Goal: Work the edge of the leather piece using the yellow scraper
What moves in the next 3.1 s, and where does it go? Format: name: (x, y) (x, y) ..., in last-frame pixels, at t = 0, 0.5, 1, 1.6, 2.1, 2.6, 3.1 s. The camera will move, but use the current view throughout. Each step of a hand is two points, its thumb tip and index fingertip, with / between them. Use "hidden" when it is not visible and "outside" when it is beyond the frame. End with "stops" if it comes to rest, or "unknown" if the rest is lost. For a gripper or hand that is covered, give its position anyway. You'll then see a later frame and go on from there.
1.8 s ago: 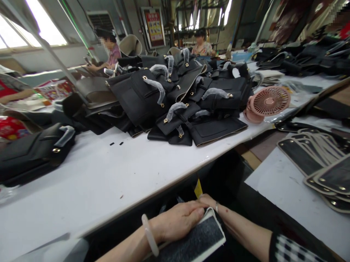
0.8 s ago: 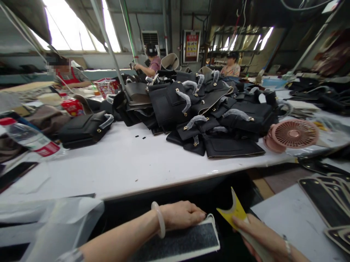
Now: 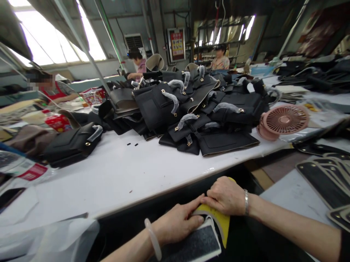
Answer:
yellow scraper: (220, 215) (222, 218) (222, 224) (222, 244) (244, 234) (224, 213) (219, 222)
black leather piece with pale edging: (190, 246) (192, 247) (188, 251) (175, 260) (174, 254) (195, 233) (188, 243)
left hand: (201, 220)/(205, 198) (203, 220)/(207, 223) (205, 220)/(206, 222) (205, 216)/(205, 232) (206, 222)/(211, 220) (206, 224)/(211, 225) (207, 222)/(210, 220)
right hand: (202, 198)/(216, 202) (201, 199)/(215, 204) (202, 199)/(216, 208) (212, 216)/(211, 215) (240, 216)/(226, 236) (212, 215)/(208, 215) (208, 218)/(207, 214)

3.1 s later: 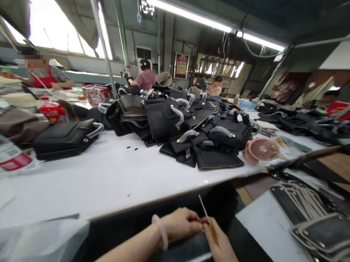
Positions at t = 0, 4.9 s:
yellow scraper: (212, 230) (141, 225)
black leather piece with pale edging: (183, 250) (144, 250)
left hand: (203, 229)/(203, 229) (135, 251)/(133, 228)
right hand: (204, 225)/(201, 223) (134, 240)/(143, 228)

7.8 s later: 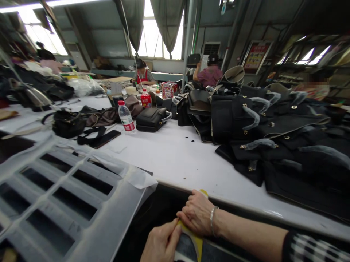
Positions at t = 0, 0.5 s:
yellow scraper: (195, 236) (201, 241)
black leather piece with pale edging: (211, 254) outside
left hand: (183, 225)/(186, 235) (177, 227)/(185, 220)
right hand: (178, 215)/(191, 222) (183, 216)/(195, 229)

